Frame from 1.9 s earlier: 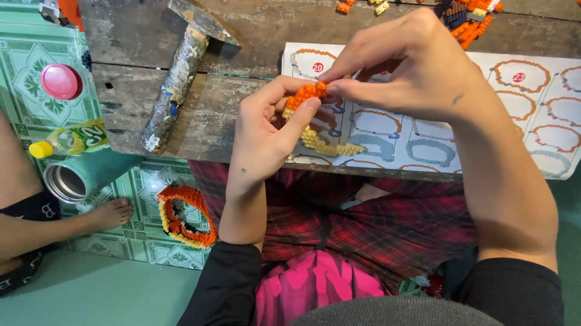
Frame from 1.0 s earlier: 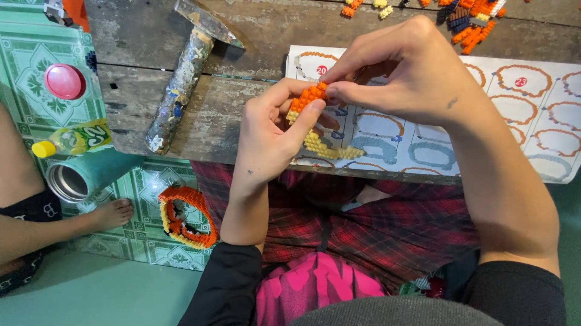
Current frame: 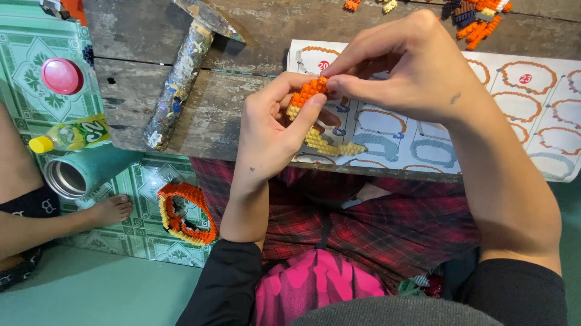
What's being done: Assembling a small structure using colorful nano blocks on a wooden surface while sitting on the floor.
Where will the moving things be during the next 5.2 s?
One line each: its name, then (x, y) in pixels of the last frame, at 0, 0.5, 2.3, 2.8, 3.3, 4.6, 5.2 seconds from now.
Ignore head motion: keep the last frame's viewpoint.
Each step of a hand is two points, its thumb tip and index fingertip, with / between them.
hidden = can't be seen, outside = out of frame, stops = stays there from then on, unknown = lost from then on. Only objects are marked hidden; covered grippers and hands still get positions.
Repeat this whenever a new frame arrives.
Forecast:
curved orange and yellow block strip: (296, 112) (294, 111) (274, 110) (272, 109) (291, 127) (278, 123) (278, 123)
left hand: (322, 103)/(325, 89) (321, 101)/(324, 88) (307, 93)/(301, 85) (306, 90)/(300, 69) (323, 101)/(316, 85) outside outside

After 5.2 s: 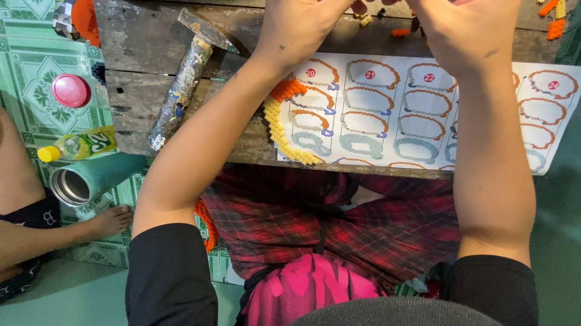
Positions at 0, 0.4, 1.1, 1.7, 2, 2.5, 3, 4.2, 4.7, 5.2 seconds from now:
left hand: outside/(365, 3) outside outside outside outside outside outside (293, 62)/(294, 41) (292, 102)/(285, 75) (292, 110)/(290, 83)

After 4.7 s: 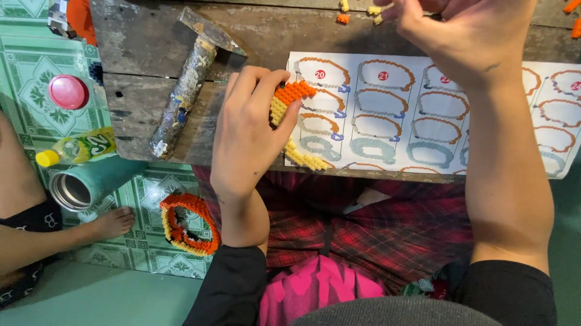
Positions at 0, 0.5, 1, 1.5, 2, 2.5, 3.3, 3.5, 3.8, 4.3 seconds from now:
small orange block: hidden hidden hidden (376, 13) (369, 13) (349, 58) (319, 87) stops
left hand: (295, 103)/(288, 76) (295, 112)/(293, 84) (297, 110)/(303, 88) (294, 109)/(304, 92) (304, 106)/(301, 90) (305, 99)/(303, 86) (302, 97)/(306, 76) stops
right hand: (401, 4)/outside outside/(407, 2) (390, 7)/(397, 9) (376, 27)/(390, 9) (374, 25)/(384, 17) (360, 65)/(351, 55) (337, 93)/(327, 83) stops

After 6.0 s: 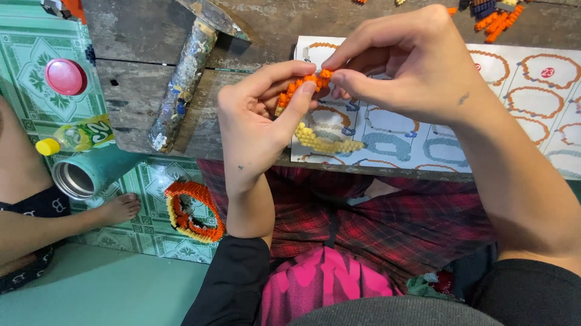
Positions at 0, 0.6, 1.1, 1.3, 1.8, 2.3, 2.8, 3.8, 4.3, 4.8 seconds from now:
curved orange and yellow block strip: (286, 110) (285, 110) (283, 108) (280, 106) (289, 97) (289, 97) (289, 97) (256, 65) (253, 63) (252, 68)
paint-spattered hammer: (186, 74) (186, 74) (186, 74) (186, 74) (186, 74) (192, 71) (322, 101) (345, 44) (355, 19) (339, 20)
left hand: (310, 90)/(309, 66) (311, 85)/(310, 61) (310, 89)/(309, 65) (308, 85)/(308, 58) (275, 69)/(277, 51) (202, 83)/(182, 57) (322, 69)/(280, 7) (270, 62)/(255, 31) (262, 56)/(249, 24) (262, 56)/(251, 26)
right hand: (339, 80)/(332, 64) (338, 81)/(331, 66) (335, 84)/(330, 67) (336, 75)/(327, 67) (345, 34)/(344, 32) (351, 27)/(348, 29) (340, 122)/(317, 46) unknown

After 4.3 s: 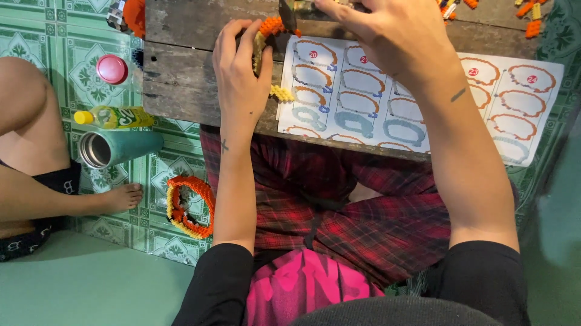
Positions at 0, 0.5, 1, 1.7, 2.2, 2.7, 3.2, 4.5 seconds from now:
paint-spattered hammer: (331, 9) (320, 10) (310, 10) (318, 20) (317, 14) (319, 29) (316, 40) (202, 34)
left hand: (268, 51)/(260, 23) (268, 51)/(261, 23) (260, 46)/(257, 21) (243, 54)/(245, 27) (244, 50)/(246, 23) (228, 49)/(225, 20) (226, 49)/(223, 21) (223, 34)/(203, 11)

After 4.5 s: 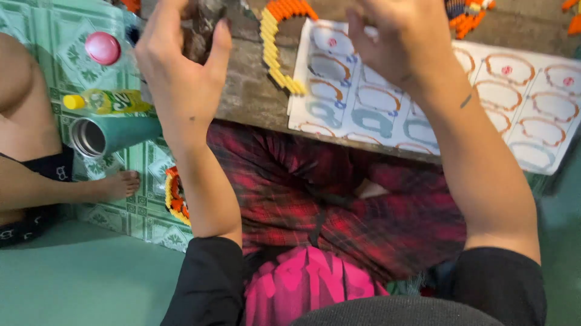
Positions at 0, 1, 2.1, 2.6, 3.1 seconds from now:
curved orange and yellow block strip: (270, 43) (270, 43) (286, 103) (279, 93) (282, 93)
paint-spattered hammer: (202, 32) (192, 20) (177, 33) stops
left hand: (225, 29)/(202, 2) (222, 1)/outside (302, 79)/(304, 58) (297, 74)/(297, 56) (299, 70)/(299, 54)
right hand: (356, 22)/(343, 7) (334, 29)/(312, 17) (348, 17)/(329, 1) (356, 5)/outside (399, 10)/(401, 3)

